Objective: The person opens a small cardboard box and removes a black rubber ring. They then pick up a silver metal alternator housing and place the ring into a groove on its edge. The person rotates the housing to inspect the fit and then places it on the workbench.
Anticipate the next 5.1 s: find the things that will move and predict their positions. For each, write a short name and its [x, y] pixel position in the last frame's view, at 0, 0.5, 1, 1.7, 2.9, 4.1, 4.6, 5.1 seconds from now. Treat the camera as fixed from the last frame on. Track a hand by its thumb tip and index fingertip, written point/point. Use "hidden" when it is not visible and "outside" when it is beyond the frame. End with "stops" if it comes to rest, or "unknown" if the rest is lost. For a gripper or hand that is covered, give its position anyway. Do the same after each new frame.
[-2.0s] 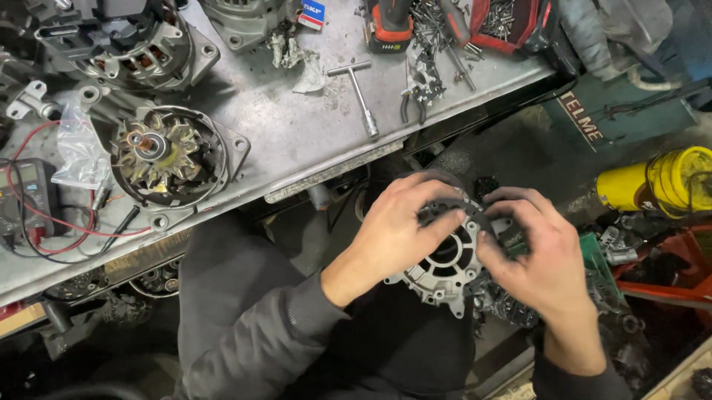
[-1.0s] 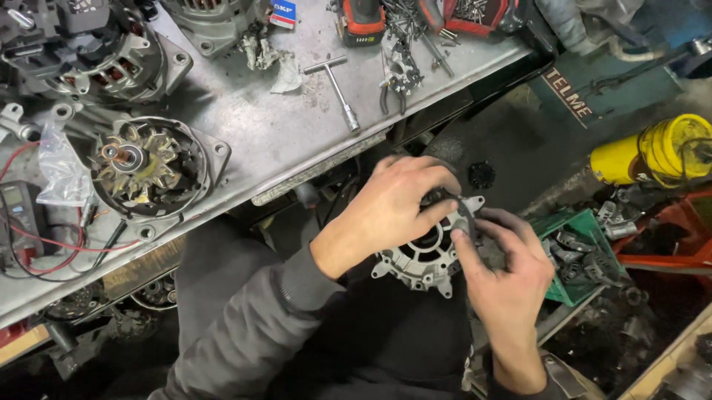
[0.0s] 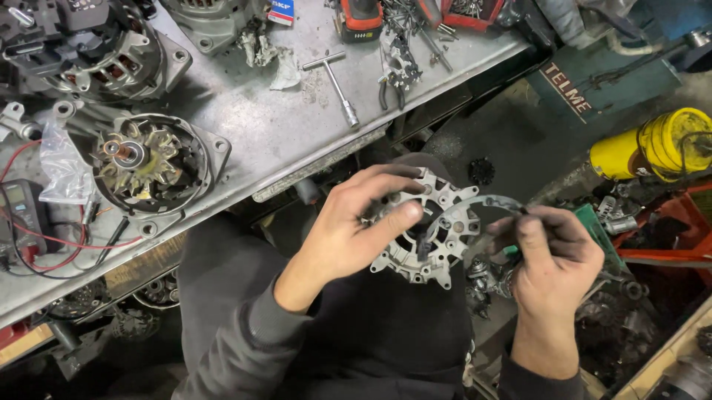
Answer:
silver alternator housing: [421, 228] [420, 227] [420, 227] [418, 212] [392, 266] [396, 270] [397, 274] [403, 276]
black curved ring piece: [478, 201] [442, 188] [485, 205] [533, 229] [398, 220] [393, 241] [396, 246] hidden
left hand: [419, 213]/[416, 186] [395, 208]/[399, 189] [436, 282]/[459, 251] [425, 277]/[398, 181] [363, 263]/[366, 214] [368, 255]/[367, 229] [372, 250]/[367, 224] [402, 242]/[387, 225]
right hand: [529, 216]/[527, 213] [490, 213]/[488, 208] [484, 217]/[489, 208] [534, 228]/[546, 203] [431, 237]/[436, 224] [416, 246]/[440, 223] [421, 251]/[421, 221] [417, 242]/[419, 219]

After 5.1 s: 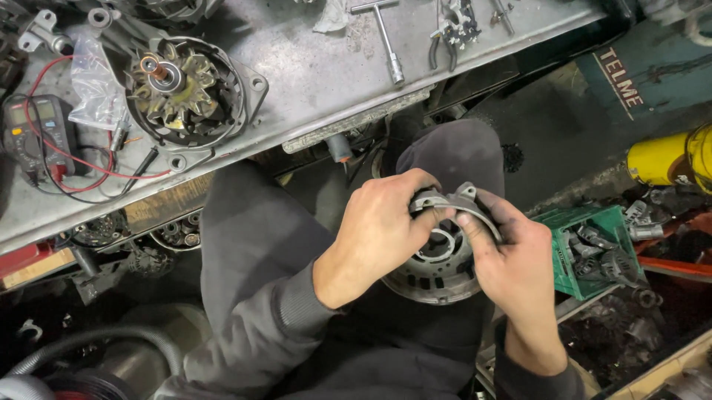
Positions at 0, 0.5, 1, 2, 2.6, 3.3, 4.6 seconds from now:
silver alternator housing: [439, 247] [444, 252] [461, 254] [435, 305] [435, 305] [463, 265] [445, 258]
left hand: [448, 211]/[434, 191] [442, 240]/[442, 213] [444, 255]/[450, 224] [396, 337]/[383, 315] [398, 335]/[392, 320] [437, 270]/[441, 224] [450, 273]/[432, 228]
right hand: [460, 215]/[465, 191] [465, 239]/[465, 219] [478, 251]/[487, 224] [449, 365]/[465, 357] [442, 371]/[474, 355] [490, 252]/[527, 224] [457, 222]/[456, 213]

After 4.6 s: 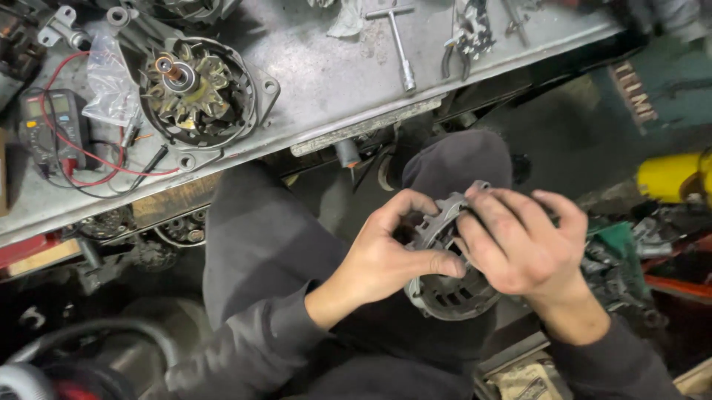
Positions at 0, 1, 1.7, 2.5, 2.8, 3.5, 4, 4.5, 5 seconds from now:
silver alternator housing: [454, 258] [453, 204] [458, 211] [460, 216] [461, 214] [461, 212] [468, 218] [459, 213] [439, 210]
black curved ring piece: hidden [510, 197] [504, 194] [502, 196] [504, 184] [499, 187] [493, 218] [497, 225] [469, 201]
left hand: [459, 273]/[441, 227] [437, 185]/[419, 178] [444, 213]/[418, 186] [441, 203]/[426, 186] [446, 202]/[426, 186] [451, 231]/[428, 190] [452, 243]/[427, 193] [436, 209]/[452, 164] [426, 212]/[413, 150]
right hand: [467, 222]/[466, 213] [514, 220]/[490, 201] [503, 207]/[508, 185] [511, 247]/[489, 215] [518, 233]/[506, 220] [504, 232]/[489, 209] [495, 235]/[511, 235] [484, 232]/[508, 219] [484, 234]/[505, 243]

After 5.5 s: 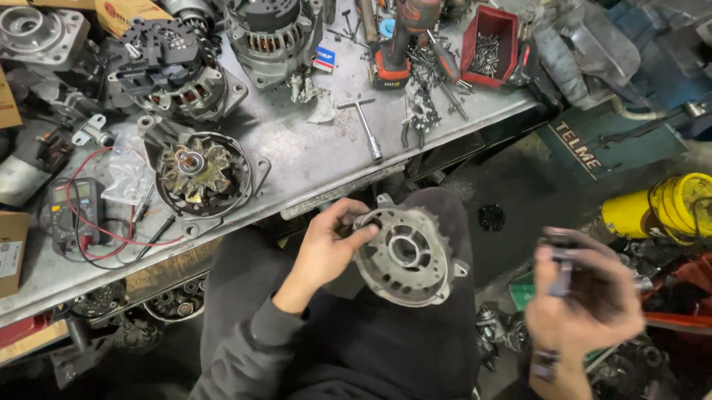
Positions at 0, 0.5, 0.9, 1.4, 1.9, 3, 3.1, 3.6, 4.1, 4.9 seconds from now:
silver alternator housing: [406, 253] [446, 299] [425, 293] [427, 287] [445, 280] [448, 281] [448, 281] [448, 278] stops
black curved ring piece: [556, 261] [583, 289] [541, 286] [528, 261] [521, 236] [466, 230] [460, 230] [461, 236] stops
left hand: [378, 235]/[371, 216] [460, 274]/[479, 275] [417, 291]/[432, 293] [409, 255]/[408, 242] [427, 259]/[419, 248] [417, 249]/[418, 238] [414, 246]/[417, 235] [418, 257]/[420, 241] [419, 266]/[427, 243] [420, 259]/[434, 233]
right hand: [546, 248]/[568, 254] [540, 254]/[530, 242] [483, 245]/[464, 243] [476, 227]/[465, 240] [507, 200]/[506, 215] [501, 266]/[501, 264] [495, 271]/[498, 252] [496, 266]/[503, 255] [491, 261]/[501, 254] [481, 283]/[482, 245]

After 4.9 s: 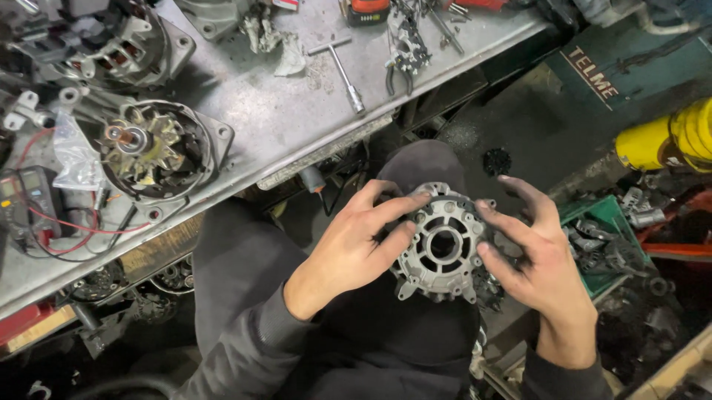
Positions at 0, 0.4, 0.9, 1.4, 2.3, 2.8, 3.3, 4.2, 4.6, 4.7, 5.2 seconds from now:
silver alternator housing: [443, 246] [442, 243] [435, 249] [416, 245] [410, 258] [411, 257] [409, 256] [412, 252] [411, 253] stops
black curved ring piece: [459, 199] [458, 197] [446, 204] [437, 203] [413, 216] [413, 215] [412, 214] [424, 213] [423, 214] [422, 213] [413, 213]
left hand: [409, 230]/[424, 198] [409, 227]/[419, 194] [405, 234]/[413, 202] [421, 198]/[418, 180] [369, 242]/[374, 219] [370, 252]/[377, 222] [368, 249]/[376, 216] [378, 258]/[379, 219] [378, 257]/[379, 218] [379, 255]/[379, 218] [375, 249]/[374, 229]
right hand: [480, 248]/[480, 206] [491, 238]/[492, 216] [469, 229]/[468, 209] [459, 230]/[463, 216] [454, 235]/[452, 203] [453, 232]/[452, 201] [455, 230]/[455, 199] [456, 281]/[460, 218] [452, 294]/[459, 218] [451, 295]/[460, 218] [448, 259]/[456, 240]

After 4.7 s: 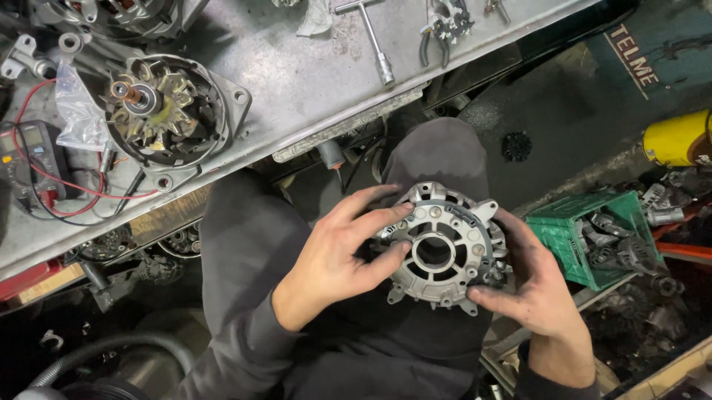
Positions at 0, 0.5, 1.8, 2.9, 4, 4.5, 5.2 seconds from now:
silver alternator housing: [436, 249] [435, 255] [436, 268] [302, 91] [297, 106] [290, 87] [271, 77]
black curved ring piece: [456, 209] [451, 211] [456, 222] [303, 55] stops
silver perforated rectifier plate: [449, 19] [449, 19] [449, 19] hidden [276, 54] [329, 27] outside
left hand: [404, 251]/[408, 210] [401, 245]/[402, 223] [384, 290]/[383, 238] [277, 135]/[260, 114] [271, 95]/[259, 72] [254, 111]/[257, 106] [206, 76]/[206, 59]
right hand: [472, 297]/[492, 214] [478, 262]/[491, 244] [501, 274]/[508, 243] [393, 54]/[413, 13] [305, 81]/[299, 55] [353, 33]/[343, 3] outside

